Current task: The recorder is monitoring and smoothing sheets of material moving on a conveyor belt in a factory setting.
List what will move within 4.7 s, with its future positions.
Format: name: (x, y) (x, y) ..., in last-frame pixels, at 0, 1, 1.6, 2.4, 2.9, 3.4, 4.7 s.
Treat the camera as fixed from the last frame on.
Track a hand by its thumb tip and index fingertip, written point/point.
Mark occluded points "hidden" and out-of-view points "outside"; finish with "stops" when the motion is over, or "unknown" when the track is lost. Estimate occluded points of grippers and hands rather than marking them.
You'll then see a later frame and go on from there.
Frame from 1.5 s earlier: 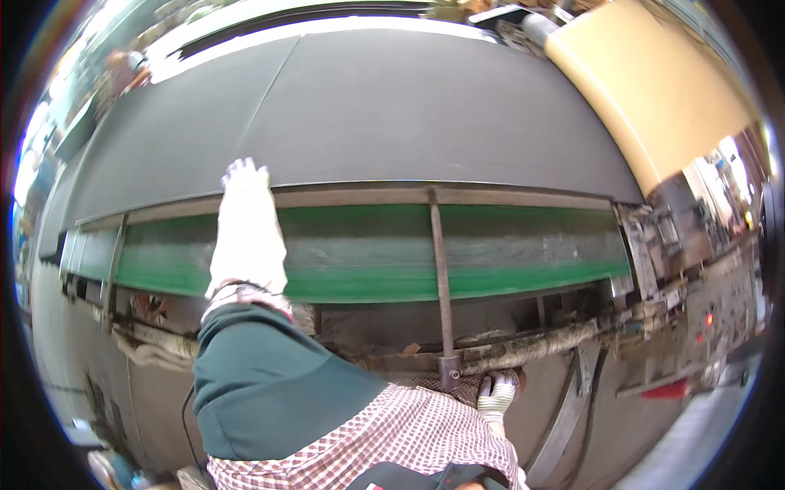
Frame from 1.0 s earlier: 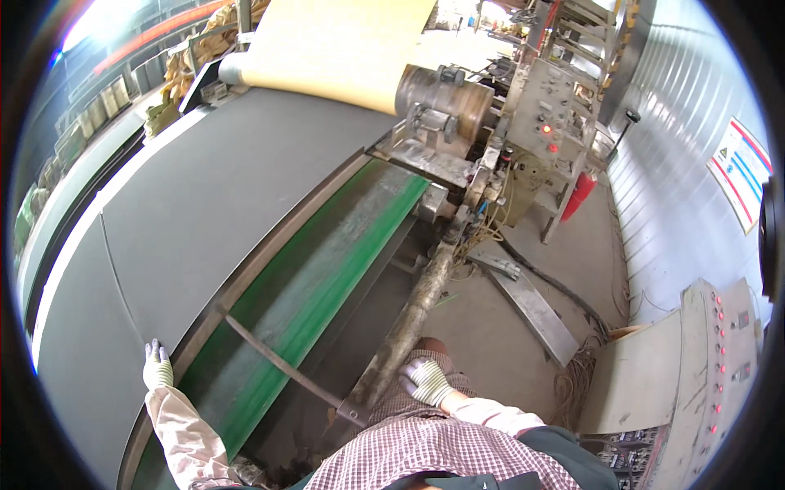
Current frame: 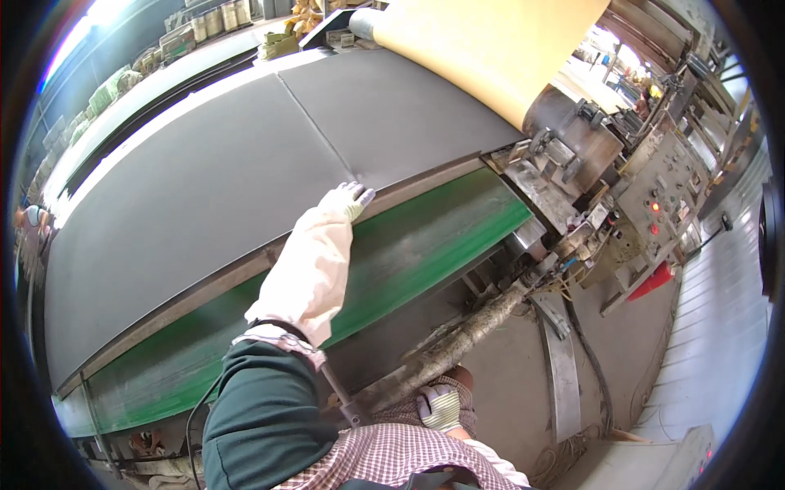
dark gray sheet: (172, 208) (237, 157) (261, 140) (252, 165) (299, 144) stops
dark gray sheet: hidden hidden hidden (68, 304) (82, 283) (113, 250) (222, 179)
left hand: (368, 198)/(357, 187) (313, 215)/(297, 219) (278, 229)/(279, 218) (234, 251)/(227, 247) (173, 282)/(170, 263) (248, 238)/(241, 237) (226, 251)/(217, 251)

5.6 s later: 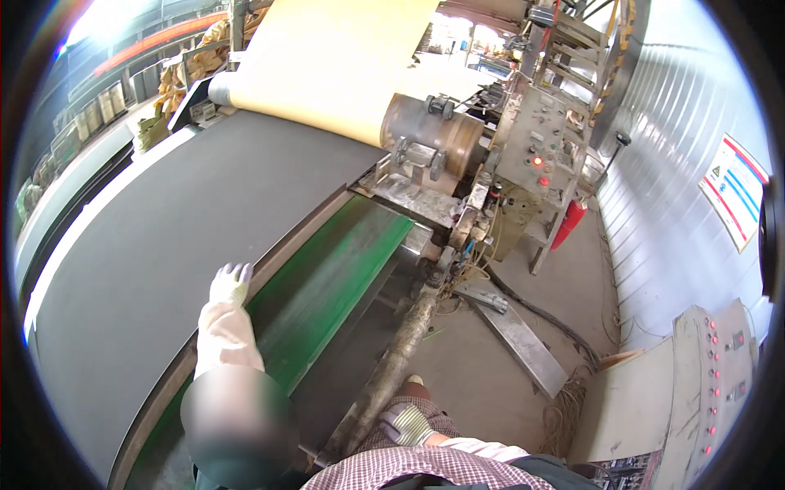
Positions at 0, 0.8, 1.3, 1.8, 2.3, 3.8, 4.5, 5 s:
dark gray sheet: (172, 239) (150, 277) (183, 238) (183, 238) (183, 238) hidden hidden hidden
dark gray sheet: hidden hidden hidden (70, 375) (101, 302) (171, 221) (172, 239) (164, 259)
left hand: (247, 279)/(245, 268) (166, 359)/(164, 358) (138, 388)/(121, 385) (192, 321)/(176, 327) (230, 276)/(224, 266) (249, 268)/(230, 274) (161, 355)/(158, 360) (151, 364)/(132, 358)

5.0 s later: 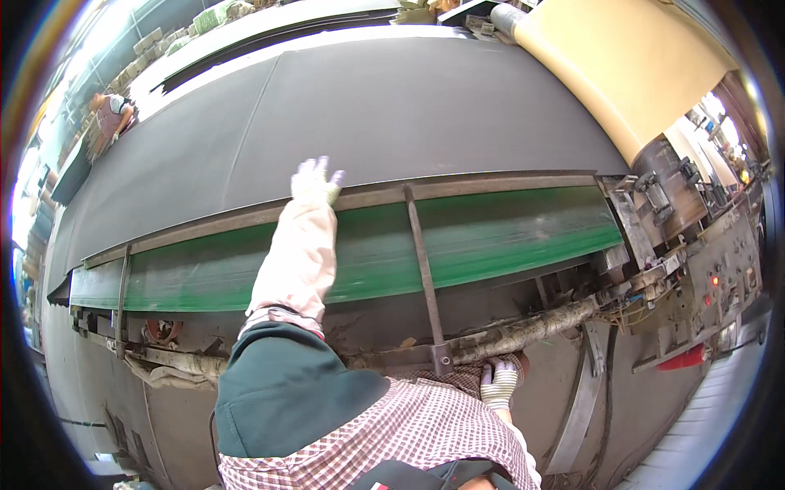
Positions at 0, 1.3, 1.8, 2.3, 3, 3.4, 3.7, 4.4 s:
dark gray sheet: (159, 171) (363, 94) (363, 101) (440, 107) (435, 111) (442, 110) (498, 104) (567, 99)
left hand: (340, 175)/(322, 159) (467, 175)/(460, 161) (297, 176)/(288, 177) (415, 174)/(395, 175) (364, 167)/(349, 158) (325, 175)/(313, 170) (374, 169)/(362, 166) (439, 174)/(427, 169)
right hand: (487, 367)/(492, 360) (476, 367)/(481, 360) (478, 367)/(484, 362) (479, 368)/(485, 362) (481, 367)/(486, 362) (477, 370)/(482, 364) (489, 394)/(494, 390) (545, 391)/(543, 394)

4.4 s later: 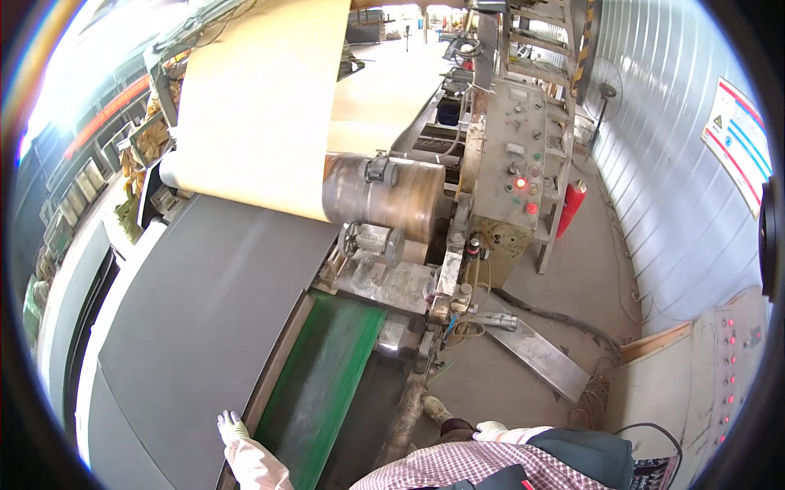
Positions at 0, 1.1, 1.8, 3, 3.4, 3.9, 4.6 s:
dark gray sheet: (208, 306) (245, 245) (245, 245) hidden hidden hidden hidden
dark gray sheet: (116, 447) (139, 412) (177, 371) (185, 344) (175, 384) (181, 374) (181, 374)
left hand: (233, 412)/(226, 411) (225, 402)/(209, 403) (254, 380)/(244, 381) (238, 421)/(231, 420) (249, 423)/(235, 419) outside (226, 435)/(219, 440)
right hand: (471, 434)/(475, 430) (477, 387)/(480, 385) (475, 387)/(478, 385) (477, 395)/(480, 392) unknown

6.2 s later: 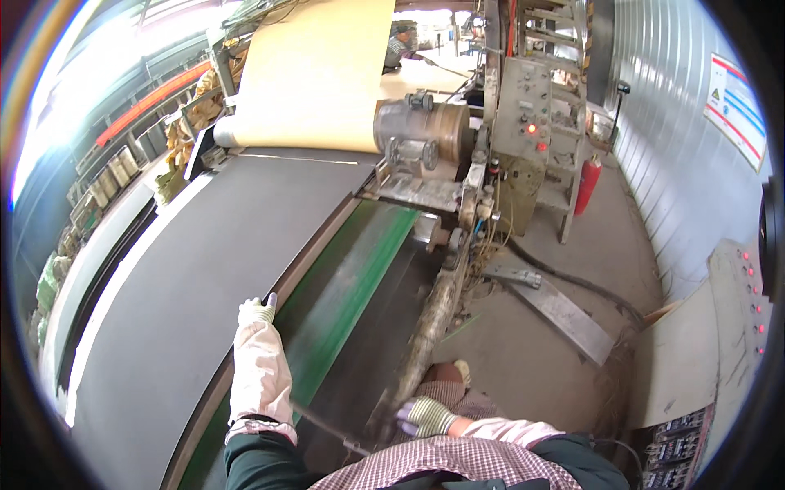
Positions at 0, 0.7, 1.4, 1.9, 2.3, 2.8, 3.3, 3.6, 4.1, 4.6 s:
dark gray sheet: (184, 282) (186, 306) (244, 206) (244, 206) (244, 206) (244, 206) (244, 206) (244, 206) (244, 206) hidden
dark gray sheet: hidden hidden hidden (109, 431) (122, 395) (143, 354) (159, 326) (170, 306) (196, 277) (191, 306)
left hand: (274, 295)/(259, 304) (198, 401)/(190, 390) (191, 391)/(177, 388) (198, 395)/(186, 391) (232, 340)/(221, 341) (264, 292)/(251, 286) (197, 390)/(193, 394) (227, 346)/(220, 357) (283, 279)/(269, 294) (229, 346)/(223, 338)
right hand: (403, 426)/(400, 416) (414, 420)/(411, 413) (417, 409)/(413, 402) (412, 414)/(411, 408) (410, 418)/(409, 411) (413, 419)/(410, 412) (407, 416)/(407, 410) (408, 418)/(407, 409) (411, 421)/(406, 412) (416, 415)/(412, 408)

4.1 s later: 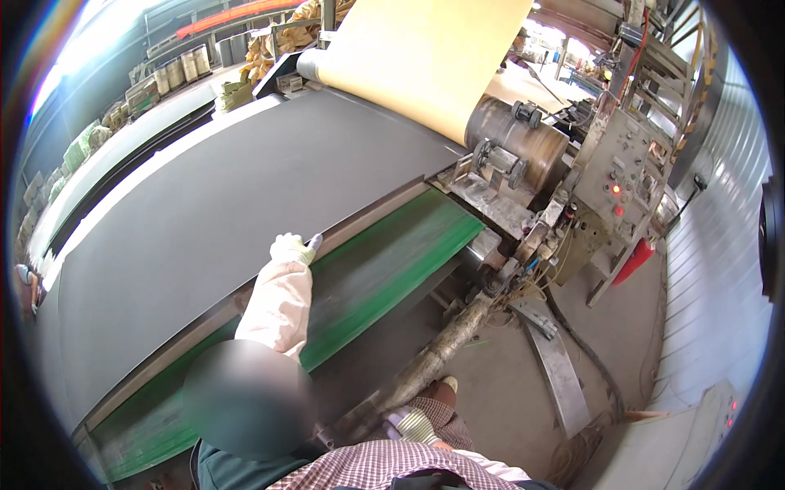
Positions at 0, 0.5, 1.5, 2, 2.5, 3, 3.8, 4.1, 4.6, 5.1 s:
dark gray sheet: (227, 202) (211, 228) (228, 212) (228, 212) (228, 212) (228, 212) (228, 212) hidden hidden hidden
dark gray sheet: hidden (55, 372) (70, 349) (83, 330) (125, 280) (162, 254) (198, 225) (226, 210) (186, 239) (192, 236)
left hand: (320, 236)/(298, 245) (235, 282)/(232, 270) (150, 338)/(135, 335) (204, 304)/(198, 296) (282, 252)/(273, 251) (192, 296)/(180, 291) (264, 267)/(254, 267) (322, 237)/(303, 240) (205, 292)/(196, 288) (210, 301)/(206, 303)
right hand: (386, 427)/(386, 416) (394, 424)/(394, 416) (399, 414)/(403, 408) (399, 416)/(403, 411) (394, 423)/(395, 416) (390, 423)/(392, 416) (390, 421)/(393, 414) (390, 423)/(393, 415) (401, 418)/(404, 412) (404, 413)/(408, 407)

